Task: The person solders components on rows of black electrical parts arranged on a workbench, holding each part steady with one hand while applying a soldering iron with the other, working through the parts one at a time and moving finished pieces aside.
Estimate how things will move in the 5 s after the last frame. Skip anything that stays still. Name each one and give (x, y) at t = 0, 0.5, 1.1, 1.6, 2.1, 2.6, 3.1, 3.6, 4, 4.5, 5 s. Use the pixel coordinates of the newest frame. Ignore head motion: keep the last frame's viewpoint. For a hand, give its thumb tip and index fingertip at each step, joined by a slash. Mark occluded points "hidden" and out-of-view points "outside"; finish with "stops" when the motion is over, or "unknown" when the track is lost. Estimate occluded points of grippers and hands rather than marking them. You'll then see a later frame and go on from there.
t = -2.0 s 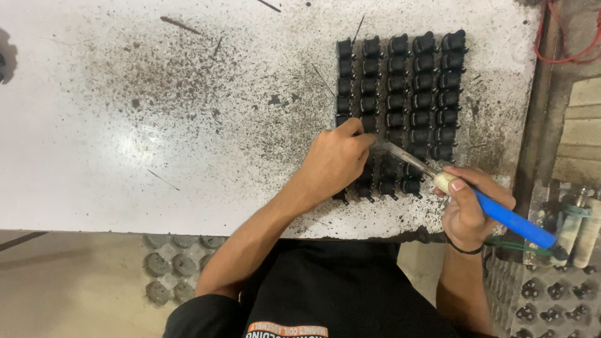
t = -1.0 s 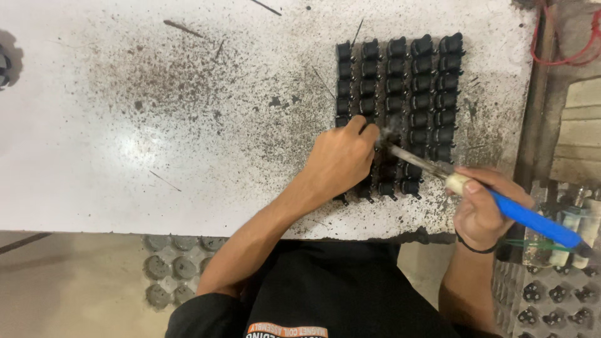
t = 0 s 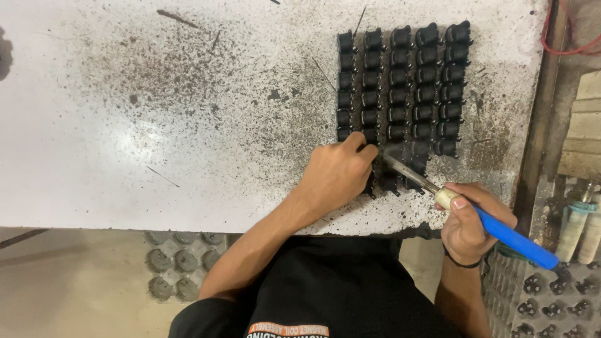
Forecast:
blue-handled soldering iron: (466, 208) (464, 209) (463, 212) (495, 213) (462, 231) (464, 222) (464, 231) (493, 232) (460, 251) (465, 243) (463, 249)
left hand: (363, 162)/(366, 156) (361, 163)/(371, 153) (361, 159)/(368, 151) (363, 159)/(364, 151) (361, 183)/(367, 171) (357, 180)/(369, 168) (359, 181)/(369, 169) (360, 178)/(363, 170) (354, 203)/(365, 187) (356, 203)/(364, 190) (357, 202)/(367, 185)
right hand: (462, 202)/(454, 190) (463, 200)/(452, 190) (467, 205)/(467, 193) (497, 207)/(482, 190) (460, 222)/(452, 207) (466, 214)/(451, 204) (465, 222)/(457, 207) (493, 225)/(479, 209) (457, 243)/(452, 225) (466, 234)/(450, 221) (462, 239)/(453, 222)

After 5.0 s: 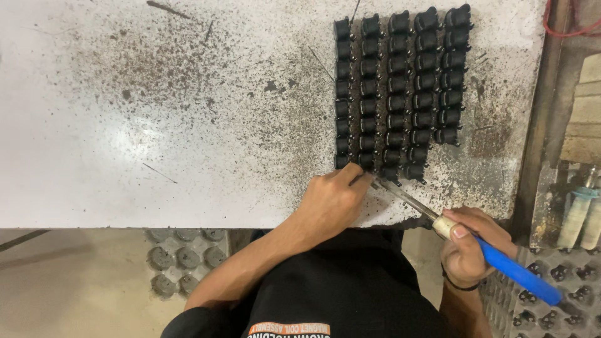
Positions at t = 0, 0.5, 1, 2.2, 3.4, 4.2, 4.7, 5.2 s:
blue-handled soldering iron: (466, 238) (465, 240) (498, 240) (486, 238) (513, 229) (492, 215) stops
left hand: (358, 194)/(367, 176) (361, 191)/(367, 178) (385, 184)/(405, 159) (383, 189)/(395, 174) (395, 186)/(408, 173) (388, 172)/(394, 162) (389, 170)/(395, 160) (385, 172)/(391, 162)
right hand: (465, 229)/(455, 211) (461, 232)/(454, 213) (499, 233)/(484, 216) (487, 230)/(472, 216) (527, 224)/(508, 216) (496, 210)/(479, 198) stops

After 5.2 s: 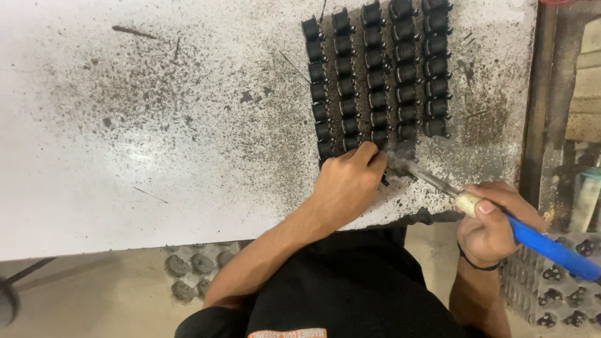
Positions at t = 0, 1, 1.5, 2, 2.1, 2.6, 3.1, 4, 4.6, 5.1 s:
blue-handled soldering iron: (488, 214) (499, 201) (488, 194) (490, 191) (489, 190) (493, 196) (484, 196) (496, 179) (494, 163) (493, 167)
left hand: (371, 174)/(376, 163) (383, 147)/(402, 118) (372, 152)/(377, 143) (374, 155)/(377, 145) (373, 155)/(376, 146) (367, 153)/(379, 140) (367, 150)/(379, 134) (369, 133)/(382, 114) (370, 136)/(377, 123) (371, 132)/(382, 120)
right hand: (492, 206)/(475, 192) (500, 193)/(485, 177) (488, 186)/(473, 172) (491, 184)/(474, 172) (493, 180)/(476, 171) (492, 188)/(476, 175) (489, 187)/(474, 174) (500, 171)/(487, 158) (498, 153)/(486, 147) (499, 158)/(488, 148)

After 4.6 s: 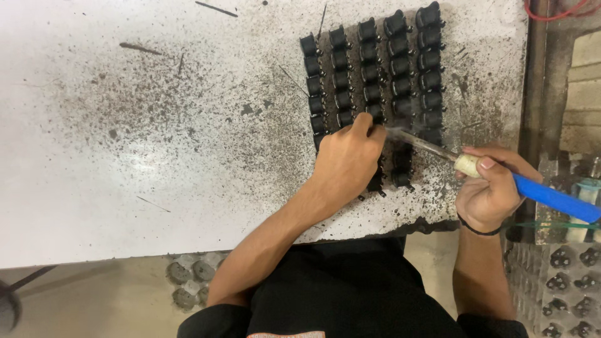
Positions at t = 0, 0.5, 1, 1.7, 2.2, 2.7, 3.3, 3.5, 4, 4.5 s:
blue-handled soldering iron: (488, 174) (488, 178) (490, 178) (492, 162) (483, 160) (482, 161) (481, 160) (480, 162) (494, 145) (480, 140)
thin solder wire: hidden hidden hidden (411, 78) hidden hidden (293, 229) (291, 232) (292, 234) hidden
left hand: (367, 147)/(373, 134) (367, 143)/(378, 132) (367, 140)/(376, 129) (379, 107)/(403, 82) (365, 122)/(372, 115) (372, 125)/(372, 122) (365, 123)/(375, 112) (367, 120)/(373, 111) (376, 67)/(404, 52) (367, 102)/(374, 94)
right hand: (492, 164)/(481, 158) (493, 168)/(482, 159) (490, 170)/(477, 161) (492, 150)/(486, 140) (481, 149)/(471, 137) (483, 150)/(473, 141) (488, 147)/(477, 137) (484, 150)/(472, 141) (497, 134)/(487, 121) (480, 129)/(467, 118)

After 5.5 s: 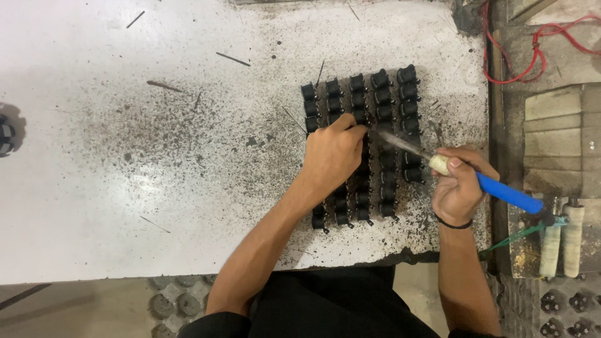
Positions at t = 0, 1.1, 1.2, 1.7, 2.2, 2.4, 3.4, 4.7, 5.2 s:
blue-handled soldering iron: (456, 172) (448, 156) (449, 155) (452, 153) (451, 155) (450, 155) (470, 139) (448, 134) (450, 135)
thin solder wire: hidden (274, 255) (277, 251) (280, 242) (278, 246) (280, 246) (278, 249) (268, 253) (272, 249)
left hand: (357, 139)/(363, 132) (351, 126)/(360, 116) (353, 122)/(360, 116) (356, 118)/(361, 116) (358, 123)/(357, 123) (354, 120)/(357, 119) (378, 81)/(392, 74) (353, 103)/(356, 103) (353, 106)/(358, 102)
right hand: (458, 161)/(446, 153) (447, 149)/(438, 136) (446, 149)/(437, 136) (448, 144)/(438, 136) (450, 143)/(439, 135) (452, 144)/(444, 135) (482, 123)/(455, 120) (444, 123)/(436, 118) (446, 123)/(438, 119)

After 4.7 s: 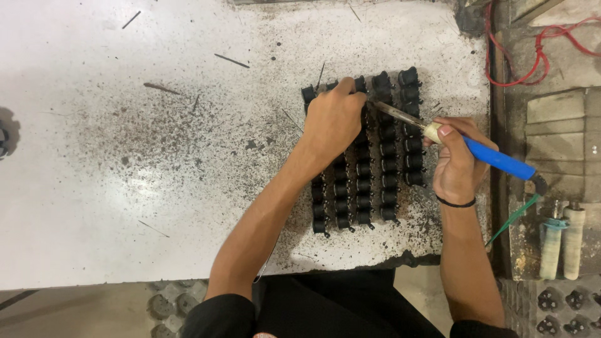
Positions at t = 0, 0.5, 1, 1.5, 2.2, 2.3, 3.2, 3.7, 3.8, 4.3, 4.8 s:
blue-handled soldering iron: (451, 139) (452, 140) (453, 139) (469, 123) (450, 119) (452, 117) (454, 119) (454, 119) (456, 119) (534, 174) outside
thin solder wire: (269, 258) (272, 254) (272, 253) (274, 259) (268, 259) (269, 259) (272, 253) (270, 256) (270, 256) (273, 271) hidden
left hand: (354, 107)/(357, 106) (354, 109)/(359, 105) (354, 106)/(359, 102) (386, 76)/(400, 66) (363, 79)/(367, 78) (364, 78)/(365, 80) (359, 83)/(365, 81) (360, 79)/(361, 80) (359, 81)/(362, 79) (370, 79)/(371, 76) (432, 282)/(439, 279)
right hand: (446, 128)/(438, 122) (449, 127)/(440, 123) (448, 128)/(441, 122) (463, 110)/(454, 106) (445, 108)/(437, 102) (447, 105)/(438, 100) (449, 105)/(439, 103) (448, 105)/(439, 100) (451, 103)/(442, 99) (539, 163)/(527, 151) outside

